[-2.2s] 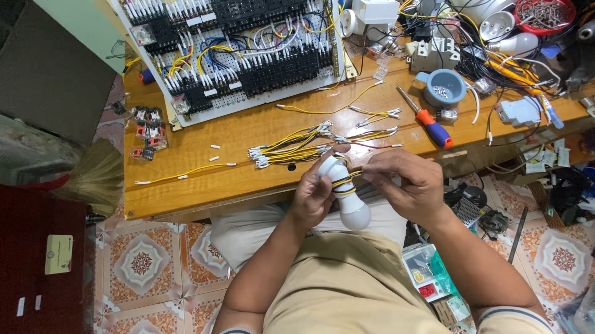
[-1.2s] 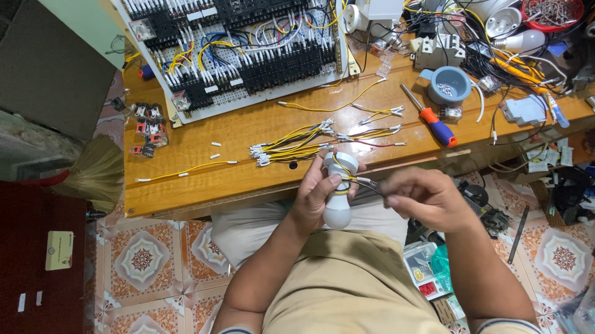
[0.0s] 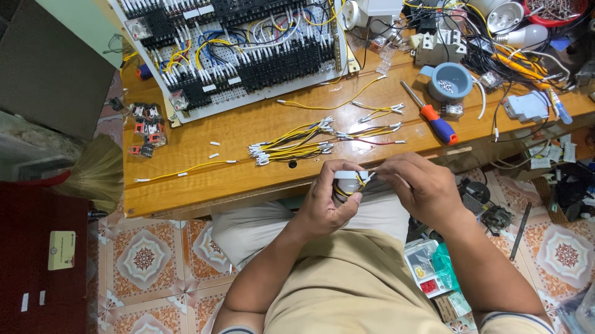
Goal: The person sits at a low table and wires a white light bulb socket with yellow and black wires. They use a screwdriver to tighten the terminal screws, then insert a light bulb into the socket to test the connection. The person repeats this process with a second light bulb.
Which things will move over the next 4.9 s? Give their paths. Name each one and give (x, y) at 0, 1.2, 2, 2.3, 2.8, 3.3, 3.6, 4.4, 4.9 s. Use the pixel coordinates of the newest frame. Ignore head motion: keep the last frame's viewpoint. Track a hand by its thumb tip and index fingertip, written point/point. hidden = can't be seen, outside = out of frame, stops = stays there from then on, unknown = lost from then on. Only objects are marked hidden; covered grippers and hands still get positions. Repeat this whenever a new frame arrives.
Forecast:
white bulb in socket wrapped with yellow and black wires: (347, 186) (345, 189) (343, 172) (343, 170) (327, 177) (326, 185) (337, 187) (344, 182) (343, 187)
left hand: (358, 198)/(353, 170) (353, 189)/(348, 164) (356, 178)/(344, 150) (351, 174)/(343, 150) (320, 162)/(321, 142) (317, 181)/(322, 151) (342, 182)/(337, 157) (356, 184)/(350, 157) (351, 179)/(351, 153)
right hand: (383, 172)/(379, 169) (378, 173)/(374, 166) (365, 174)/(350, 171) (350, 204)/(342, 205) (380, 191)/(374, 195) (364, 182)/(368, 167) (368, 177)/(364, 165) (371, 177)/(365, 171) (360, 189)/(357, 166)

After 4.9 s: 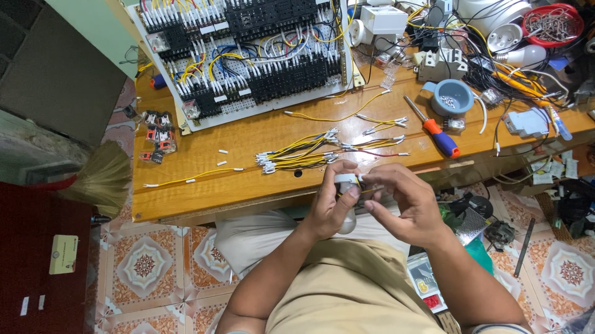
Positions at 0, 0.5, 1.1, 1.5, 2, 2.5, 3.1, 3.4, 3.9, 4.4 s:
white bulb in socket wrapped with yellow and black wires: (347, 199) (346, 199) (351, 202) (350, 201) (352, 201) (354, 205) (351, 191) (356, 184) (249, 168) (94, 19)
left hand: (355, 190)/(354, 165) (344, 185)/(346, 167) (355, 191)/(357, 172) (352, 190)/(358, 173) (357, 191)/(356, 173) (360, 193)/(361, 180) (352, 188)/(344, 160) (356, 198)/(330, 146) (237, 193)/(208, 158) (100, 41)/(55, 19)
right hand: (363, 201)/(361, 177) (359, 201)/(364, 180) (366, 197)/(378, 179) (360, 196)/(360, 181) (361, 201)/(371, 190) (367, 194)/(370, 189) (360, 205)/(370, 170) (372, 209)/(379, 175) (414, 173)/(420, 154) (459, 170)/(462, 166)

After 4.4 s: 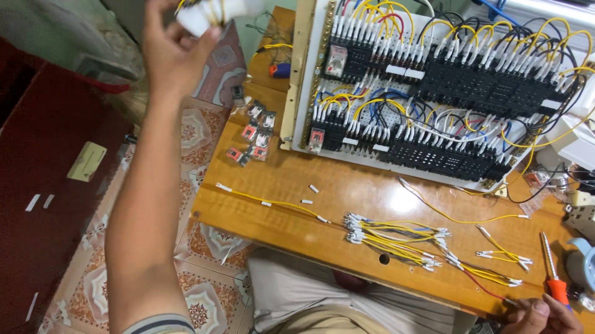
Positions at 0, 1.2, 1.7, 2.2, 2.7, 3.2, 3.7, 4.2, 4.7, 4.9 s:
white lamp socket: (526, 130) (526, 130) (526, 130) (526, 130) (511, 108) (573, 82) (488, 274) (417, 312) (412, 305) (412, 306)
white plastic switch box: (571, 141) (571, 141) (571, 141) (571, 141) (571, 141) (571, 141) (571, 141) (571, 141) (582, 140) (585, 139)
left hand: (215, 36)/(179, 1) (306, 33)/(307, 11) (204, 97)/(200, 81) (258, 242)/(253, 230) (295, 248)/(290, 235) (298, 250)/(294, 239) (406, 315)/(398, 274) outside/(421, 285) (427, 320)/(420, 284) (428, 322)/(420, 285)
right hand: (548, 305)/(549, 299) (529, 301)/(535, 299) (536, 314)/(537, 308) (545, 151)/(546, 146) (518, 111)/(512, 99) (566, 94)/(583, 94) (528, 292)/(520, 282) (520, 238)/(510, 229) (544, 117)/(544, 121) (537, 109)/(535, 115)

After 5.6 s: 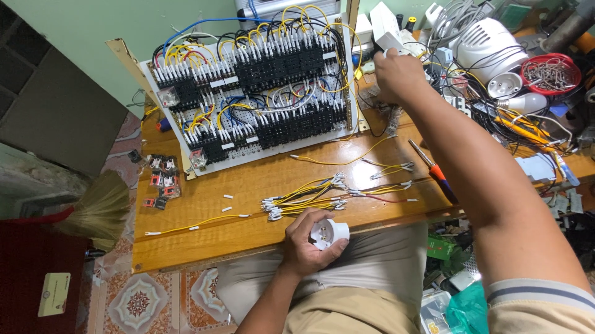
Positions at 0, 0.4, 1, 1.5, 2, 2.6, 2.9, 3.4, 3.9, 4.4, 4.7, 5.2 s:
white lamp socket: (329, 234) (326, 232) (355, 233) (360, 243) (362, 250) (361, 235) (356, 213) (367, 228) (369, 234) (371, 236) (384, 247) (391, 252)
white light bulb: hidden (420, 61) (412, 224) (401, 238) (401, 245) (400, 234) (401, 214) (404, 225) (404, 236) (404, 239) (413, 244) (417, 242)
left hand: (345, 240)/(333, 215) (339, 240)/(325, 217) (370, 245)/(348, 219) (380, 254)/(364, 228) (381, 260)/(363, 239) (377, 239)/(366, 221) (377, 228)/(364, 200) (383, 238)/(374, 218) (382, 244)/(373, 226) (383, 246)/(376, 227) (395, 254)/(386, 236) (403, 253)/(397, 239)
right hand: (384, 94)/(387, 65) (409, 74)/(420, 43) (411, 241)/(430, 210) (404, 252)/(409, 223) (408, 257)/(406, 241) (407, 244)/(403, 234) (402, 229)/(405, 219) (400, 239)/(401, 205) (415, 254)/(401, 216) (414, 260)/(401, 218) (416, 252)/(402, 248) (422, 238)/(396, 226)

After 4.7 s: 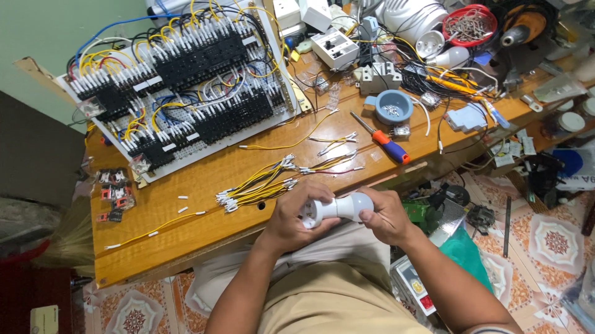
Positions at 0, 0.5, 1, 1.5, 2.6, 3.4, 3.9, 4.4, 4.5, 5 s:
white lamp socket: (319, 212) (328, 215) (326, 216) (317, 213) (304, 208) (304, 207) (303, 207) (304, 204) (315, 204) (327, 204)
white light bulb: (356, 207) (361, 205) (360, 205) (350, 203) (339, 202) (339, 201) (340, 206) (331, 225) (338, 224) (335, 246)
long yellow wire: hidden hidden hidden hidden (434, 46) hidden hidden hidden outside (482, 156)
left hand: (338, 219)/(328, 203) (346, 217)/(338, 204) (344, 220)/(334, 207) (335, 218)/(323, 204) (324, 216)/(310, 198) (324, 213)/(310, 200) (324, 216)/(309, 198) (314, 217)/(316, 188) (321, 222)/(329, 192) (306, 173)/(332, 151)
right hand: (359, 213)/(351, 213) (366, 200)/(346, 194) (359, 213)/(350, 191) (376, 196)/(376, 167) (460, 51)/(464, 50) outside outside unknown

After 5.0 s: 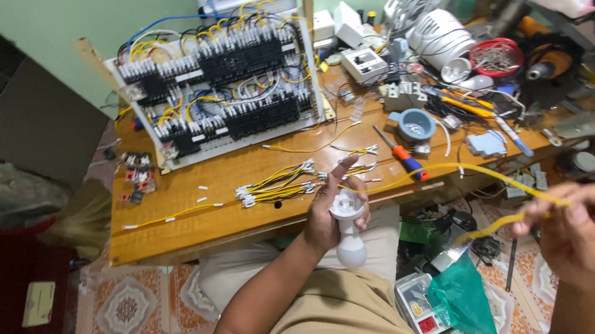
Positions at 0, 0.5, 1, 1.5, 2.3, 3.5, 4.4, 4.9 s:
white lamp socket: (347, 207) (348, 222) (349, 236) (351, 250) (341, 239) (329, 248) (332, 251) (335, 250)
white light bulb: (351, 249) (318, 260) (310, 261) (321, 264) (324, 259) (296, 267) stops
long yellow wire: (502, 178) (390, 257) (379, 261) (363, 220) (376, 238) (367, 241) stops
screwdriver with orange and blue handle: (401, 154) (401, 154) (401, 154) (401, 154) (400, 155) (397, 216) (386, 214) (389, 214)
left hand: (329, 175)/(357, 157) (371, 228)/(363, 249) (370, 240)/(355, 258) (364, 222)/(355, 249) (341, 208)/(350, 232) (338, 217)/(342, 239) (343, 225)/(349, 248) (346, 224)/(353, 245)
right hand: (570, 209)/(559, 205) (430, 233)/(422, 213) (363, 230)/(361, 229) (370, 210)/(363, 204) (397, 175)/(408, 164) (419, 203)/(417, 197) (400, 213)/(394, 193) (401, 199)/(404, 182)

